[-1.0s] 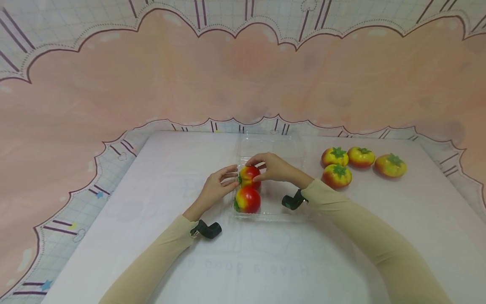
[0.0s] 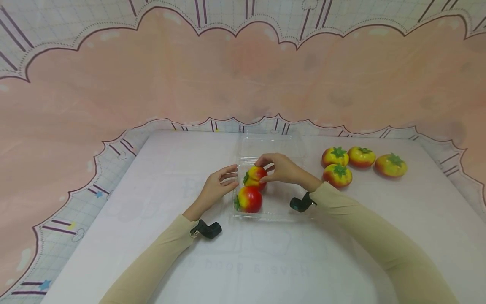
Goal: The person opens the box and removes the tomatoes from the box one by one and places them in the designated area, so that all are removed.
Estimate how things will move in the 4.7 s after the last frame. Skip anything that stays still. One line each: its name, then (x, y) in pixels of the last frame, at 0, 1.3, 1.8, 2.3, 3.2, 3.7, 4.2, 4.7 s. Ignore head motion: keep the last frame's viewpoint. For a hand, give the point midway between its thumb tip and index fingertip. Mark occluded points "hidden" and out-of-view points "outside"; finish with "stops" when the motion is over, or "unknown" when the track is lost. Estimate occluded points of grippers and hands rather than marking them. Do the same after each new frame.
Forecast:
red and yellow tomato: (256, 177) (262, 179) (266, 180) (269, 182) (278, 187) (281, 189) (285, 191) (287, 194)
right hand: (252, 175) (259, 176) (263, 176) (266, 178) (274, 182) (278, 184) (283, 187) (285, 188)

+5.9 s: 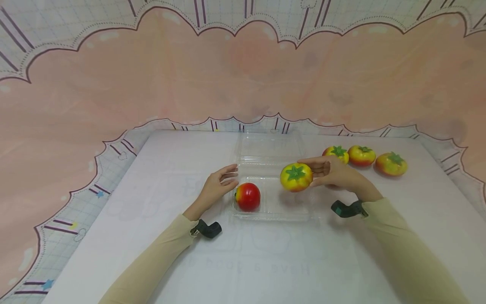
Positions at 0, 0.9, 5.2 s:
red and yellow tomato: (296, 177) (330, 160) hidden
right hand: (297, 174) (330, 157) unknown

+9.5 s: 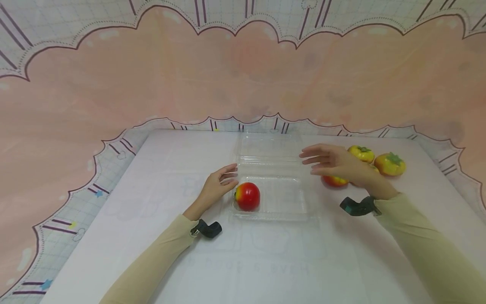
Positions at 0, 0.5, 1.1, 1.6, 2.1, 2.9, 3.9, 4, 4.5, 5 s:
red and yellow tomato: (248, 197) (248, 197) (248, 197) (248, 197) (248, 196) (251, 197) (259, 196) stops
right hand: (300, 163) (277, 173) (257, 180) (247, 183) (243, 187) (248, 190) (254, 190) (255, 189) (257, 191) (258, 191)

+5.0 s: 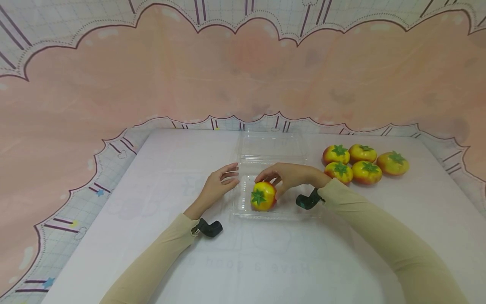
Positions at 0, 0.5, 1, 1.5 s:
red and yellow tomato: (264, 196) (266, 197) (267, 194) (272, 186)
right hand: (259, 191) (260, 191) (263, 189) (268, 181)

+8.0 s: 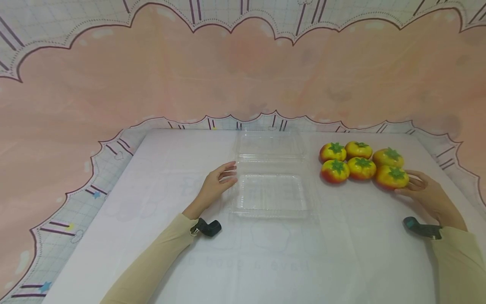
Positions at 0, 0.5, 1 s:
left hand: (231, 171) (231, 169) (225, 161)

